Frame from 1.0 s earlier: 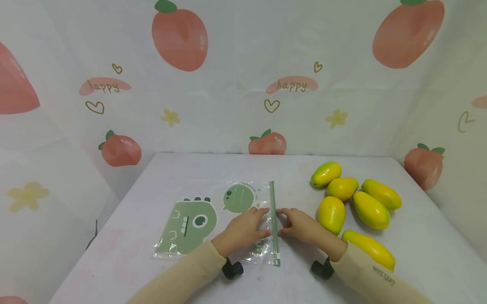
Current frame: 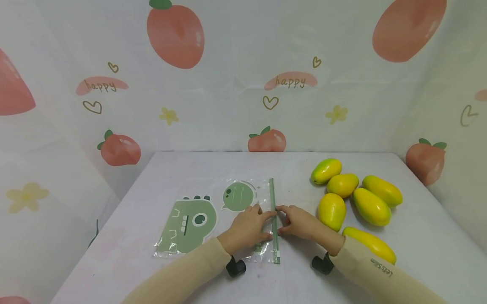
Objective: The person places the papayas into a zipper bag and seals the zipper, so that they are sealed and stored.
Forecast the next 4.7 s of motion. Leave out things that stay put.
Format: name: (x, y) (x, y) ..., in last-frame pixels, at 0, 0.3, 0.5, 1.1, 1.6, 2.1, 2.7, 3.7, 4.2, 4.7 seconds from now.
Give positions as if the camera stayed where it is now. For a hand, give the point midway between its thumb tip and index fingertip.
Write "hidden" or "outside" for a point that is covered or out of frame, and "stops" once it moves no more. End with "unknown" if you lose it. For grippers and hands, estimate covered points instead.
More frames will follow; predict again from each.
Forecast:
left hand: (273, 228) (274, 230) (273, 230) (269, 224) (267, 217) (259, 206) (252, 202) (246, 189) (248, 191) (249, 194)
right hand: (275, 222) (275, 223) (275, 223) (274, 222) (270, 214) (270, 203) (270, 200) (269, 198) (264, 195) (263, 192)

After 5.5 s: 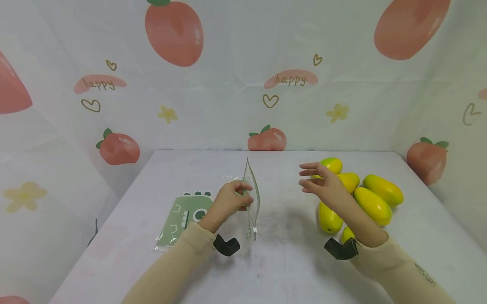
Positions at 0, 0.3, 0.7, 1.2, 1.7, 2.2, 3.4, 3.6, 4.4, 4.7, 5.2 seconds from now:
yellow papaya: (350, 236) (350, 236) (350, 236) (350, 236) (350, 236) (362, 251) (319, 215) (301, 198) (277, 190) (270, 192) (267, 193)
right hand: (299, 174) (317, 170) (337, 179) (357, 207) (363, 232) (360, 240) (315, 212) (299, 195) (274, 187) (265, 190) (264, 193)

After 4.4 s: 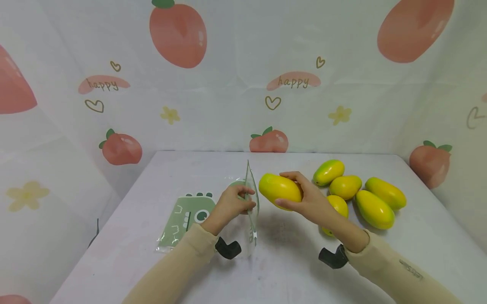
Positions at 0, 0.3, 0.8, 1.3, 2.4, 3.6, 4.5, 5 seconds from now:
yellow papaya: (281, 191) (273, 193) (269, 194) (272, 193) (266, 191) (253, 198) stops
left hand: (253, 201) (254, 201) (253, 201) (253, 197) (254, 192) stops
right hand: (276, 189) (267, 192) (266, 194) (270, 191) (271, 188) (265, 197) (266, 198) (284, 185)

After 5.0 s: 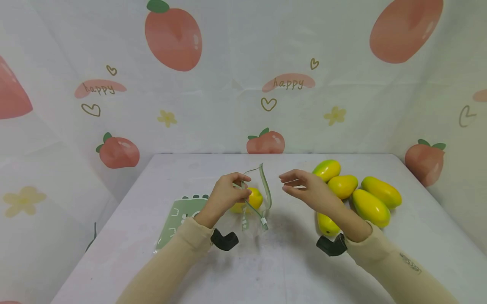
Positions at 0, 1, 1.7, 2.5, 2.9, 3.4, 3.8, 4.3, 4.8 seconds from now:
yellow papaya: (330, 216) (330, 216) (328, 215) (318, 218) (314, 220) (314, 216) (312, 207) (305, 200) (292, 195)
right hand: (280, 185) (338, 191) (332, 204) (314, 211) (310, 215) (309, 210) (308, 201) (303, 195) (289, 194)

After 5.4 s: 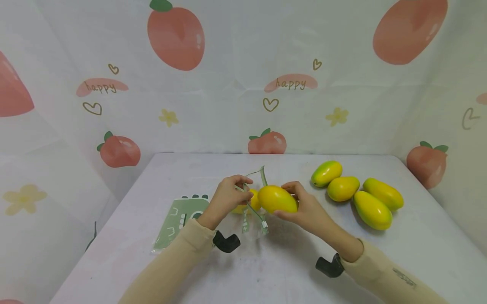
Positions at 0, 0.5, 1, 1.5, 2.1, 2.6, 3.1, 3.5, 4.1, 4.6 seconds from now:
yellow papaya: (278, 201) (273, 204) (271, 205) (268, 205) (265, 205) (260, 208) (253, 211) stops
right hand: (277, 202) (270, 205) (272, 205) (272, 204) (271, 203) (271, 203) (269, 206) (272, 203) (294, 188) (327, 175)

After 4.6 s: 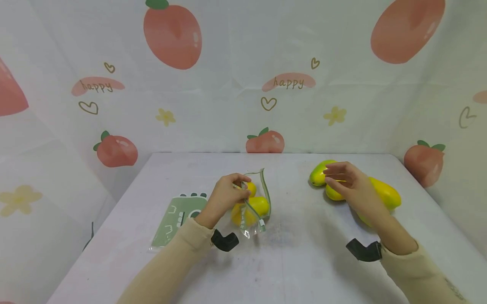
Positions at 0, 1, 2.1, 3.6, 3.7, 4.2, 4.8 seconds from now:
yellow papaya with green streak: (370, 211) (370, 211) (371, 209) (369, 210) (369, 210) (367, 201) (351, 191)
right hand: (325, 174) (368, 187) (373, 200) (372, 206) (372, 206) (369, 197) (351, 189)

